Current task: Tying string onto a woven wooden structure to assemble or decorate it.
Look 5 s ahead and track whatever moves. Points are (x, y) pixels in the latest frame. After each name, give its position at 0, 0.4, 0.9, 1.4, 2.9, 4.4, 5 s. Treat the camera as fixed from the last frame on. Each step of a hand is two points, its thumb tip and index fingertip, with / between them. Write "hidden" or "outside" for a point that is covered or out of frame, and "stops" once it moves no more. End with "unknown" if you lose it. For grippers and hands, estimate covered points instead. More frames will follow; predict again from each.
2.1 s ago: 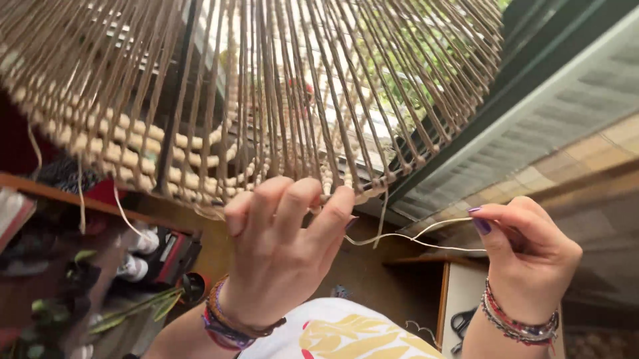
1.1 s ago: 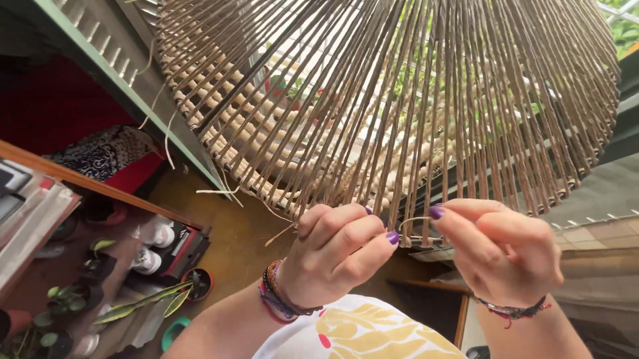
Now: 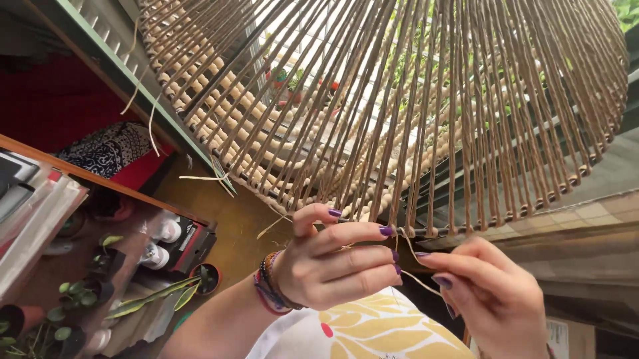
thin beige string: (417, 271) (406, 240) (428, 237) (434, 239) (395, 263) (430, 247) (404, 290)
left hand: (385, 270)/(394, 273) (408, 285)/(404, 291) (428, 243)/(423, 244) (420, 222)/(415, 224) (363, 253)/(373, 249) (426, 254)/(416, 256) (410, 289)/(409, 266)
right hand: (441, 272)/(425, 260) (420, 264)/(404, 255) (426, 244)/(434, 246) (418, 238)/(427, 240) (413, 229)/(408, 219) (427, 257)/(438, 257) (416, 268)/(414, 261)

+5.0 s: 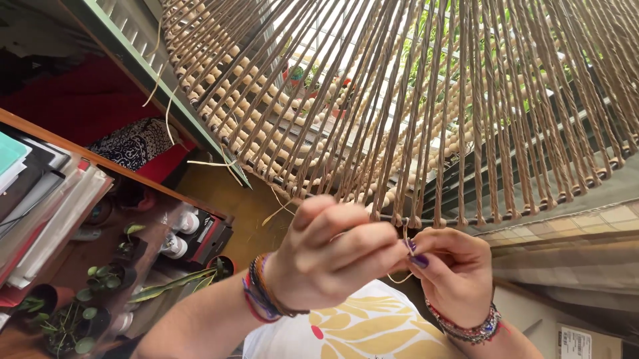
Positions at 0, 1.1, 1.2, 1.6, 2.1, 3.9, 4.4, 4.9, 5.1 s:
thin beige string: (401, 274) (411, 228) (408, 232) (401, 245) (401, 215) (408, 224) (430, 216) (414, 223) (422, 230)
left hand: (401, 267)/(403, 246) (404, 258)/(405, 261) (416, 248)/(414, 252) (436, 190)/(433, 194) (422, 152)/(420, 164) (384, 197)/(407, 187) (407, 221)/(416, 206) (378, 222)/(392, 190) (410, 240)/(422, 230)
right hand: (417, 256)/(416, 250) (423, 233)/(419, 223) (432, 237)/(430, 231) (432, 235)/(423, 227) (417, 213)/(423, 213) (400, 231)/(407, 224) (404, 239)/(412, 232) (408, 230)/(415, 224) (427, 243)/(434, 237)

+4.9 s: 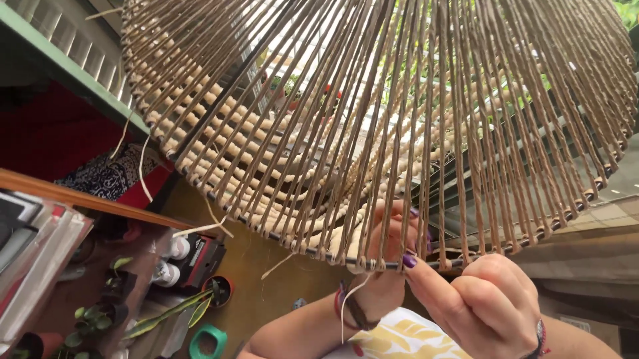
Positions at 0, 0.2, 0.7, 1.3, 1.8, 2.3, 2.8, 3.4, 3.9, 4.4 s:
thin beige string: (414, 253) (424, 260) (426, 290) (444, 279) (456, 249) (470, 244) (470, 256) (420, 266) (415, 267) (420, 233)
left hand: (377, 249)/(388, 214) (412, 269)/(423, 256) (416, 304)/(415, 288) (469, 336)/(454, 304) (453, 281)/(461, 277) (462, 273)/(461, 256) (450, 266)/(438, 258) (430, 290)/(418, 271) (412, 280)/(414, 273) (415, 267)/(420, 262)
right hand: (411, 267)/(419, 264) (431, 278)/(438, 274) (445, 279)/(438, 273) (457, 273)/(442, 268) (442, 273)/(436, 270) (444, 264)/(442, 258) (444, 269)/(455, 266) (433, 268)/(427, 267) (428, 239)/(426, 232) (428, 238)/(435, 229)

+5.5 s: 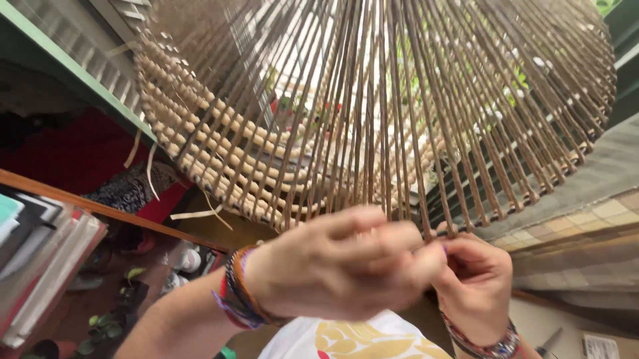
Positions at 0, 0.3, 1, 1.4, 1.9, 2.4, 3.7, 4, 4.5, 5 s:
thin beige string: hidden hidden (405, 270) (400, 243) (401, 246) (390, 233) (406, 262) (408, 262) (407, 257) (385, 258)
left hand: (421, 280)/(429, 260) (422, 275)/(404, 274) (390, 268)/(397, 253) (362, 268)/(388, 257) (382, 248)/(379, 262) (368, 274)/(382, 274) (373, 248)/(390, 225) (367, 291)/(380, 280) (391, 234)/(403, 227) (370, 222)/(377, 215)
right hand: (428, 258)/(427, 255) (428, 264)/(429, 260) (419, 271)/(417, 266) (413, 250)/(413, 250) (417, 236)/(417, 226) (406, 240)/(396, 233) (400, 256)/(392, 255) (401, 249)/(393, 256) (399, 252)/(406, 272) (402, 257)/(390, 263)

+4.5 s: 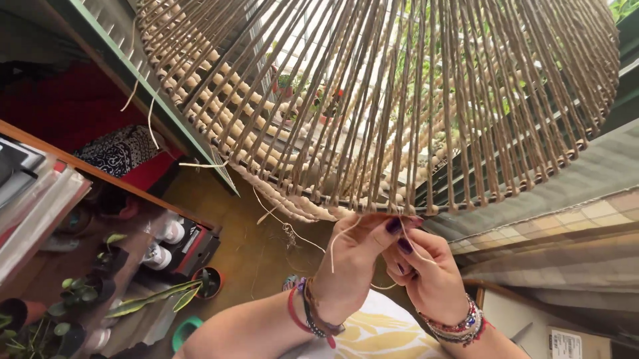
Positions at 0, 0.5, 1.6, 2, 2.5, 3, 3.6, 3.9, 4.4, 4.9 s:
thin beige string: (411, 249) (390, 248) outside (442, 353) outside outside (422, 326) (438, 276) (459, 281) (464, 261)
thin metal needle: hidden hidden hidden (529, 342) (529, 342) (529, 342) (529, 342) (529, 342) outside outside
left hand: (401, 224)/(412, 219) (381, 210)/(389, 204) (425, 286)/(428, 286) outside outside outside outside outside (519, 330)/(511, 334) (527, 320)/(518, 327)
right hand: (402, 244)/(406, 264) (404, 249)/(391, 254) outside outside outside outside outside outside (499, 330)/(498, 333) (514, 336)/(513, 330)

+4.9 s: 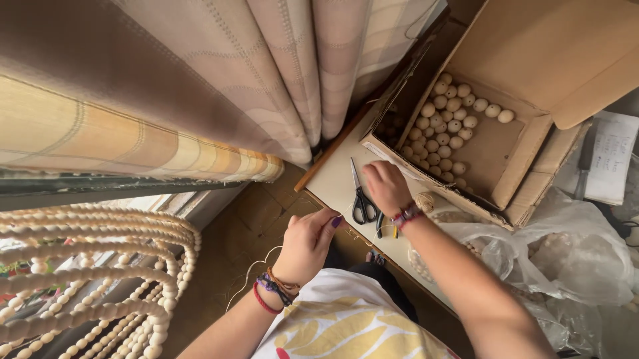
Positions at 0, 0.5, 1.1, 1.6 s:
thin beige string: (252, 269) (417, 225) (532, 311) (435, 247)
thin metal needle: (408, 212) (430, 237) (515, 317) hidden
left hand: (338, 219)/(342, 227) (407, 233)/(421, 249) (522, 309)/(522, 323) (423, 248)/(435, 246)
right hand: (370, 172)/(365, 172) (445, 244)/(458, 248) (529, 326)/(526, 320) (418, 241)/(414, 237)

